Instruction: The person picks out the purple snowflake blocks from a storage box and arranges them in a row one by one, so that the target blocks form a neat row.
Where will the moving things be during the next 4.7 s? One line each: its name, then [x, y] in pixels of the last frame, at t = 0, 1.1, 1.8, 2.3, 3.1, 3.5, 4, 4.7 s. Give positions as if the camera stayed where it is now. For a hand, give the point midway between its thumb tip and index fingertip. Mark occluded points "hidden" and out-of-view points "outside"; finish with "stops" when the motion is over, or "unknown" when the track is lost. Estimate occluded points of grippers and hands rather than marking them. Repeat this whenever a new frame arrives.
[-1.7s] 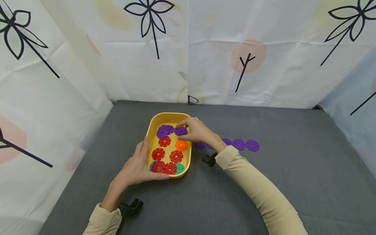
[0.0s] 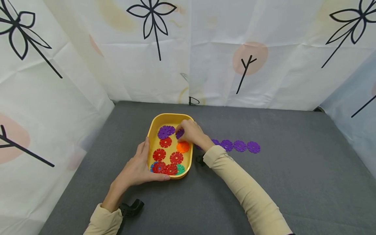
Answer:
purple snowflake block: [180, 134] [193, 129] [227, 136] [247, 139] [268, 146] [268, 146] [267, 147] hidden
right hand: [174, 137] [187, 130] [223, 137] [243, 139] [263, 147] [263, 147] [262, 148] [219, 131]

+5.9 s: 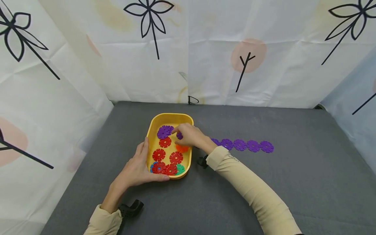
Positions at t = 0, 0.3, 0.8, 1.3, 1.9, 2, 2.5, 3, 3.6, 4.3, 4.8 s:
purple snowflake block: [180, 135] [180, 134] [180, 136] [179, 137] [180, 138] [180, 138] [179, 136] [180, 131] [188, 128] [232, 136] [268, 138]
right hand: [172, 139] [175, 135] [178, 137] [177, 139] [179, 140] [178, 141] [174, 140] [173, 133] [182, 130] [228, 136] [264, 138]

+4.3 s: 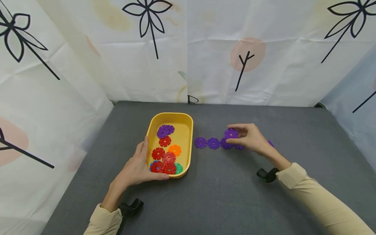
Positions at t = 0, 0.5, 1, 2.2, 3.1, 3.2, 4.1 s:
purple snowflake block: [231, 134] [268, 137] [282, 142] [280, 145] stops
right hand: [227, 135] [264, 137] [277, 142] [278, 145] [264, 133] [259, 132] [218, 125]

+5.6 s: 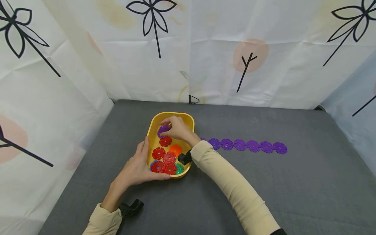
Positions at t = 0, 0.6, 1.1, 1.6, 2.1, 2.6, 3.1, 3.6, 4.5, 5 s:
purple snowflake block: [164, 131] [163, 135] [163, 135] [162, 135] [156, 132] [164, 131] [189, 134] [221, 138] [285, 142] [296, 146]
right hand: [158, 130] [158, 138] [158, 139] [156, 138] [151, 135] [160, 133] [186, 134] [220, 139] [283, 142] [297, 146]

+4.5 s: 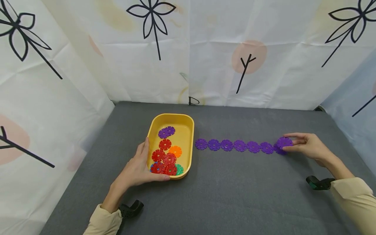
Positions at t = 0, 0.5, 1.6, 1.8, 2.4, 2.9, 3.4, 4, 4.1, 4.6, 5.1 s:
purple snowflake block: [284, 143] [296, 146] [294, 149] stops
purple snowflake block: [170, 131] [170, 131] [170, 131] [170, 131] [170, 131] [170, 131] [170, 131] [170, 131] [169, 133] [167, 137] [166, 142]
right hand: [283, 143] [297, 146] [290, 139] [278, 132] [224, 118] [186, 120] [164, 125] [162, 135] [162, 139] [161, 141] [162, 147]

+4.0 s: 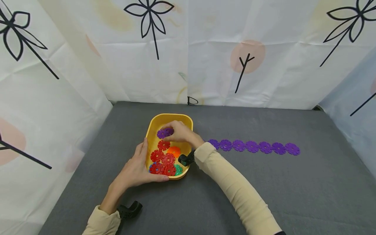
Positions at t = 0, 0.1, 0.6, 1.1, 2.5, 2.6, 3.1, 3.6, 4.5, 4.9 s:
purple snowflake block: [169, 131] [168, 133] [166, 137] [165, 142] [165, 139] [165, 139] [168, 136] [188, 135] [256, 142] [289, 141]
right hand: [161, 136] [160, 139] [160, 141] [161, 148] [160, 145] [159, 144] [163, 140] [185, 137] [255, 142] [287, 141]

